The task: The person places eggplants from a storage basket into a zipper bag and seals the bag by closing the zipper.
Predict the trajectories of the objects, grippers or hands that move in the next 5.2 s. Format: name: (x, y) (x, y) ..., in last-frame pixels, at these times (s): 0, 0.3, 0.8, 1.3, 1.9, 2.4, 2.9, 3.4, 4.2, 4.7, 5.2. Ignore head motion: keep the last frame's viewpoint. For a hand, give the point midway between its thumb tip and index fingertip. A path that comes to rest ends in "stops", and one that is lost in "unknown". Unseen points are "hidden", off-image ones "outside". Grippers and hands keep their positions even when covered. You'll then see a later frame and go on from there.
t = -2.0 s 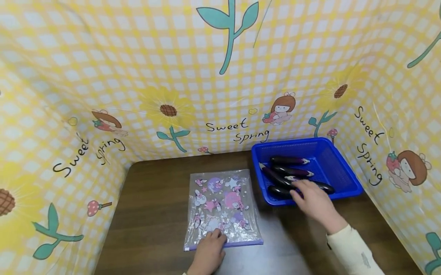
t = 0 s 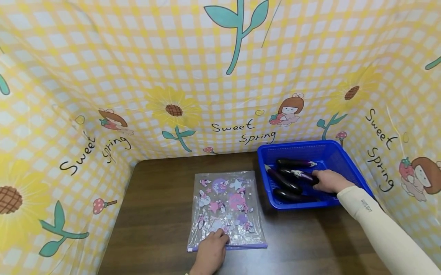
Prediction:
long purple eggplant: (314, 180) (313, 178) (307, 174) (289, 168) (267, 202) (258, 244) (252, 264) (249, 260) (249, 247) (246, 248) hidden
left hand: (217, 242) (217, 242) (217, 242) (217, 242) (217, 242) (220, 239) (222, 239) (222, 241) (224, 242) (228, 233) (230, 233)
right hand: (303, 181) (302, 179) (289, 168) (280, 164) (261, 200) (248, 244) (244, 262) (241, 260) (243, 245) (247, 272) unknown

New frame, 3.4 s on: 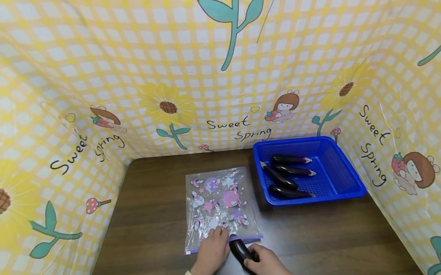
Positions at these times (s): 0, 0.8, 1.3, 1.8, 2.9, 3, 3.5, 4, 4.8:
long purple eggplant: (245, 257) (246, 244) (242, 245) hidden (243, 215) (243, 214) (242, 211) (241, 207) (242, 204)
left hand: (219, 238) (220, 239) (224, 230) stops
right hand: (237, 256) (240, 242) (244, 269) unknown

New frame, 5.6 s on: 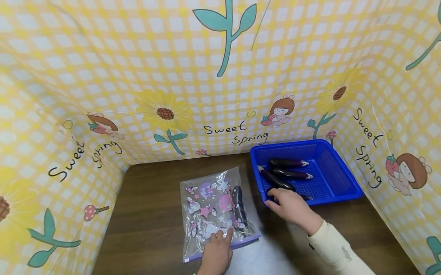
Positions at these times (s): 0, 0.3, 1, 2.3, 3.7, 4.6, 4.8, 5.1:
long purple eggplant: (287, 195) (287, 195) (284, 197) (287, 197) (293, 196) (277, 228) (270, 242) (259, 264)
right hand: (259, 198) (272, 191) (277, 193) (286, 196) (290, 201) (275, 235) (269, 248) (260, 267)

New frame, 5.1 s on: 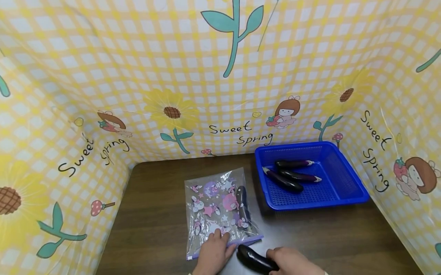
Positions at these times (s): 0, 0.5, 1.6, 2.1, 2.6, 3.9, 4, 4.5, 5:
long purple eggplant: (262, 264) (253, 264) (242, 239) (244, 243) (244, 245) (239, 221) stops
right hand: (262, 267) (252, 270) (237, 247) (241, 255) (244, 266) (242, 244) (242, 244) (252, 208) (274, 184)

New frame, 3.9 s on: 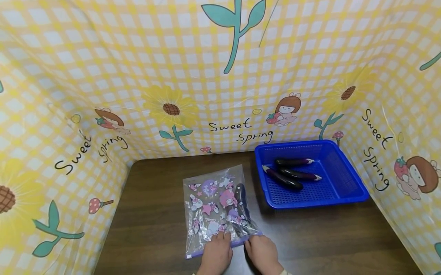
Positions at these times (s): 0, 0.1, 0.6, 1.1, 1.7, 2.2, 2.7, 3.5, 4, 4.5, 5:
long purple eggplant: (284, 179) (284, 179) (284, 179) (279, 178) (277, 179) (278, 181) (284, 175) (278, 180) (263, 207) (250, 256) (248, 261)
right hand: (241, 242) (241, 242) (252, 207) (274, 183) (270, 183) (271, 187) (274, 177) (271, 180) (257, 201) (240, 254) (240, 259)

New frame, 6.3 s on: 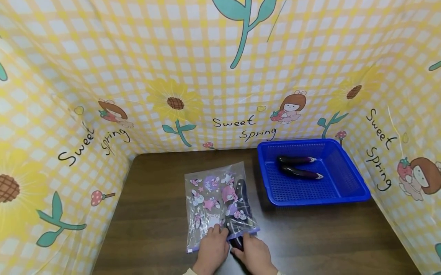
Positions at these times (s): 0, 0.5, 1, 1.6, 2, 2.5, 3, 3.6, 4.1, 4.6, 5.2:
long purple eggplant: (237, 240) (239, 242) (237, 240) (229, 221) (229, 220) stops
long purple eggplant: (300, 173) (300, 173) (300, 173) (300, 173) (300, 173) (300, 173) (300, 173) (300, 172) (298, 172) (294, 173) (290, 174)
left hand: (217, 236) (217, 236) (217, 236) (218, 236) (218, 237) (217, 234) (216, 233) (215, 234) (209, 236) stops
right hand: (231, 243) (245, 265) (244, 263) (236, 247) (239, 246) (240, 243) (275, 201) (295, 168) (292, 172) unknown

